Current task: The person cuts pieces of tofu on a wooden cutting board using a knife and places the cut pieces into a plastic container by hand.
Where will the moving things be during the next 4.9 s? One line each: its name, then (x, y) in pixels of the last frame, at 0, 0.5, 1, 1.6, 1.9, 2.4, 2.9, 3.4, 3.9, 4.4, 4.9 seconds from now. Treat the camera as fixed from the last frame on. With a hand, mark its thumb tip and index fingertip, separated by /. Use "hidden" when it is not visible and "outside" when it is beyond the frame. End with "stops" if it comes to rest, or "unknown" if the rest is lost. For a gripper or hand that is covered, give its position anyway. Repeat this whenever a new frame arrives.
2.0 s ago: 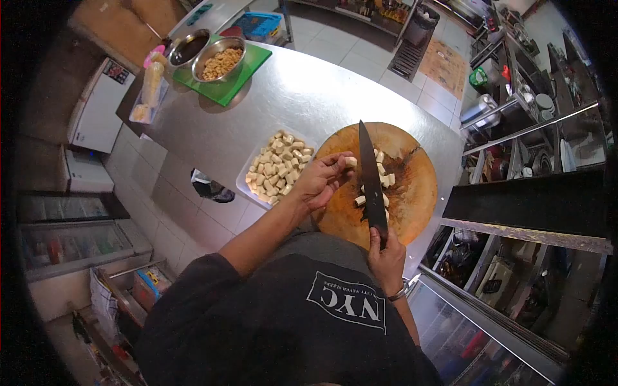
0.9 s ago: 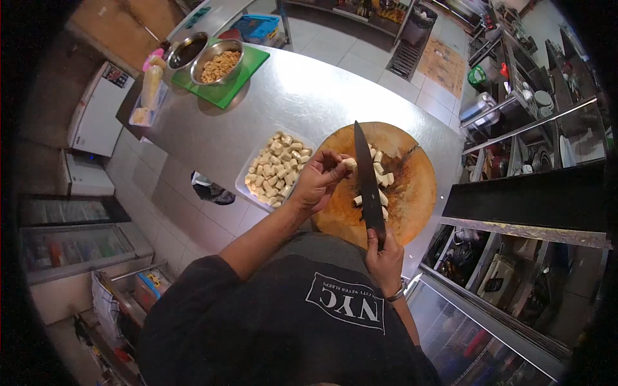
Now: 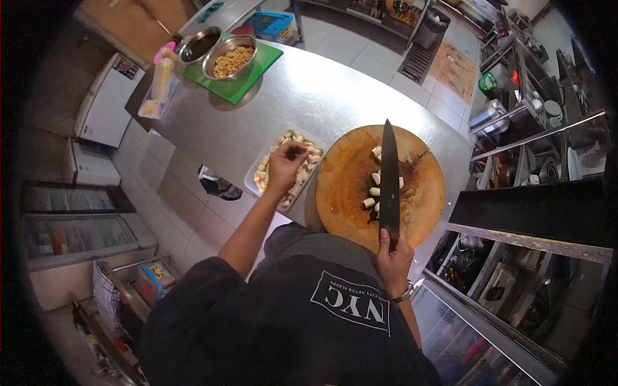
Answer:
large black-bladed knife: (389, 183) (406, 187) (393, 186) (381, 187) (381, 187) (382, 187) (379, 187) (384, 184) (396, 183) (391, 188) (376, 188)
small tofu piece: hidden hidden (367, 173) (365, 173) (374, 193) (363, 166) (369, 183) (324, 165) hidden hidden hidden
small tofu piece: (369, 203) (369, 203) (369, 203) (369, 203) (369, 203) (369, 203) (369, 203) (369, 203) (369, 203) (364, 181) (361, 179)
left hand: (309, 155)/(308, 151) (373, 189)/(381, 180) (368, 180)/(371, 168) (361, 175)/(372, 168) (376, 200)/(379, 198) (354, 168)/(360, 161) (365, 182)/(369, 177) (324, 167)/(324, 161) (332, 194)/(329, 179) (361, 188)/(365, 179) (357, 176)/(363, 171)

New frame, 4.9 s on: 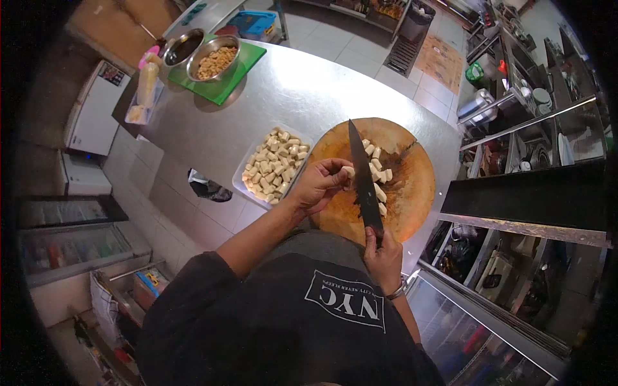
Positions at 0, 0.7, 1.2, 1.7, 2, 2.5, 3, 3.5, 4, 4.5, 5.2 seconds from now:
large black-bladed knife: (364, 181) (372, 179) (361, 181) (360, 181) (387, 177) (399, 183) (375, 179) (371, 180) (376, 180) (370, 181) (378, 177)
small tofu piece: (348, 173) (343, 163) (344, 171) (327, 181) (266, 168) hidden hidden hidden hidden hidden hidden
small tofu piece: hidden hidden hidden (364, 143) (364, 143) (360, 153) (356, 165) (362, 184) (357, 164) (354, 163) (316, 155)
left hand: (343, 170)/(349, 165) (335, 164)/(340, 157) (341, 172)/(347, 164) (329, 184)/(329, 176) (275, 175)/(269, 164) (363, 158)/(373, 143) (350, 166)/(358, 161) (359, 183)/(364, 180) (350, 166)/(352, 159) (344, 163)/(347, 158) (313, 157)/(313, 153)
right hand: (369, 231)/(374, 232) (374, 228)/(377, 226) (369, 230)/(372, 228) (364, 230)/(369, 227) (378, 225)/(381, 224) (388, 229)/(390, 228) (375, 226)/(379, 225) (373, 228)/(377, 228) (376, 229)/(381, 228) (372, 231)/(377, 232) (374, 226)/(378, 223)

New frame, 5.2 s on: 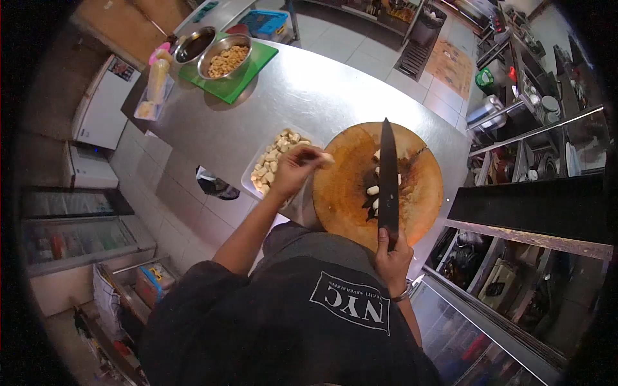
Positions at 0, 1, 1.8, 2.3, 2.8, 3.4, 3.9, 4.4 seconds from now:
large black-bladed knife: (388, 182) (389, 185) (382, 184) (376, 186) (374, 185) (403, 183) (413, 188) (404, 184)
small tofu piece: hidden (365, 171) (371, 187) (359, 167) (370, 193) (312, 157) hidden hidden
left hand: (324, 160)/(323, 156) (366, 174)/(372, 165) (370, 191)/(377, 192) (353, 166)/(360, 158) (370, 193)/(372, 188) (318, 163)/(320, 148) (376, 161)/(381, 150) (379, 165)/(379, 157)
right hand: (382, 231)/(386, 228) (385, 232)/(389, 234) (382, 232)/(386, 231) (379, 233)/(383, 232) (377, 233)/(382, 231) (388, 229)/(391, 229) (397, 234)/(399, 236) (393, 232)/(395, 233)

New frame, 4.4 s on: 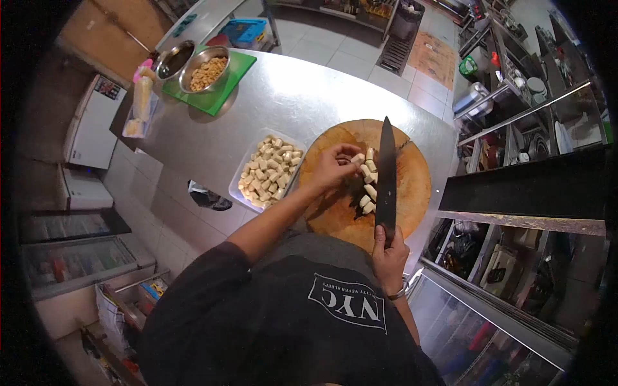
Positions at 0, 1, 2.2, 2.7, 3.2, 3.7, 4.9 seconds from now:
large black-bladed knife: (386, 179) (362, 182) (356, 182) (395, 177) (414, 186) (370, 182) (366, 183)
small tofu piece: (357, 159) (353, 182) (341, 183) (297, 146) hidden hidden hidden
small tofu piece: (370, 153) (370, 153) (370, 153) (370, 153) (360, 159) (347, 167) (348, 169)
left hand: (360, 163)/(361, 155) (352, 183)/(357, 181) (342, 183)/(346, 176) (303, 148)/(299, 139) (359, 161)/(372, 155) (342, 165)/(354, 164) (342, 168)/(349, 161)
right hand: (380, 228)/(382, 229) (366, 229)/(372, 229) (362, 227)/(365, 220) (382, 225)/(382, 220) (393, 232)/(395, 229) (371, 229)/(376, 223) (368, 230)/(373, 227)

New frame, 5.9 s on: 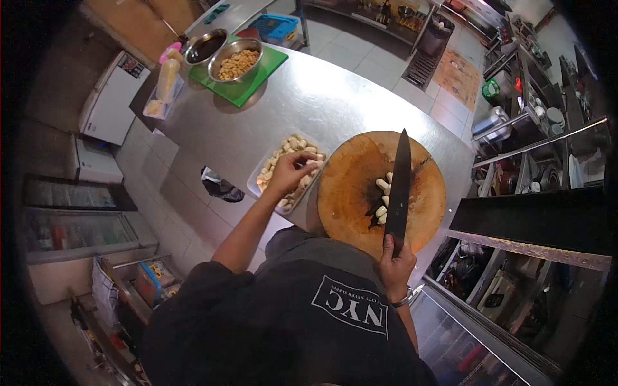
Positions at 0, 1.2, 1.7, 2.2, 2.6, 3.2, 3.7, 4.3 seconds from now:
large black-bladed knife: (400, 191) (390, 192) (389, 193) (388, 192) (388, 193) (387, 192) (397, 190) (414, 195)
small tofu piece: hidden (375, 175) (376, 177) (383, 198) (373, 175) (382, 196) (305, 144) hidden
left hand: (318, 169)/(318, 160) (369, 171)/(381, 171) (372, 173)/(384, 177) (380, 194)/(387, 195) (367, 175)/(372, 169) (379, 198)/(375, 192) (304, 146)/(302, 143) (375, 198)/(390, 190)

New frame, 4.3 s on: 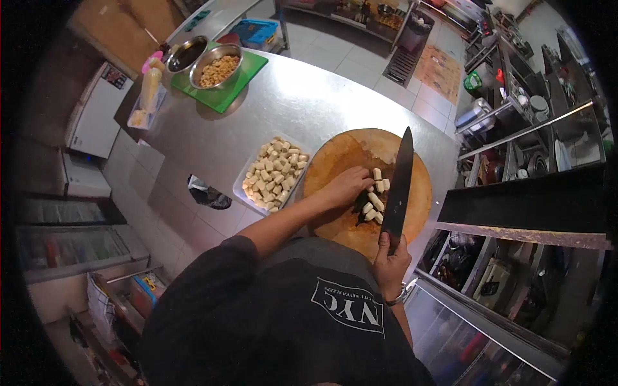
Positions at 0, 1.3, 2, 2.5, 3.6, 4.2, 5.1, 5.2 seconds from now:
large black-bladed knife: (399, 189) (385, 186) (373, 189) (368, 187) (395, 191) (374, 188) (369, 189) (368, 189)
small tofu piece: (370, 187) (365, 181) (361, 176) (321, 181) hidden hidden hidden hidden
small tofu piece: (378, 174) (378, 174) (378, 174) (378, 174) (365, 182) (360, 179) (355, 172) (355, 173)
left hand: (360, 195)/(374, 187) (363, 188)/(372, 182) (355, 179)/(354, 172) (320, 186)/(318, 180) (363, 189)/(367, 180) (356, 177)/(367, 176) (349, 171)/(350, 167) (349, 171)/(349, 167)
right hand: (385, 234)/(388, 233) (377, 234)/(381, 231) (371, 234)/(375, 231) (367, 233)/(373, 222) (385, 236)/(387, 237) (374, 236)/(377, 233) stops

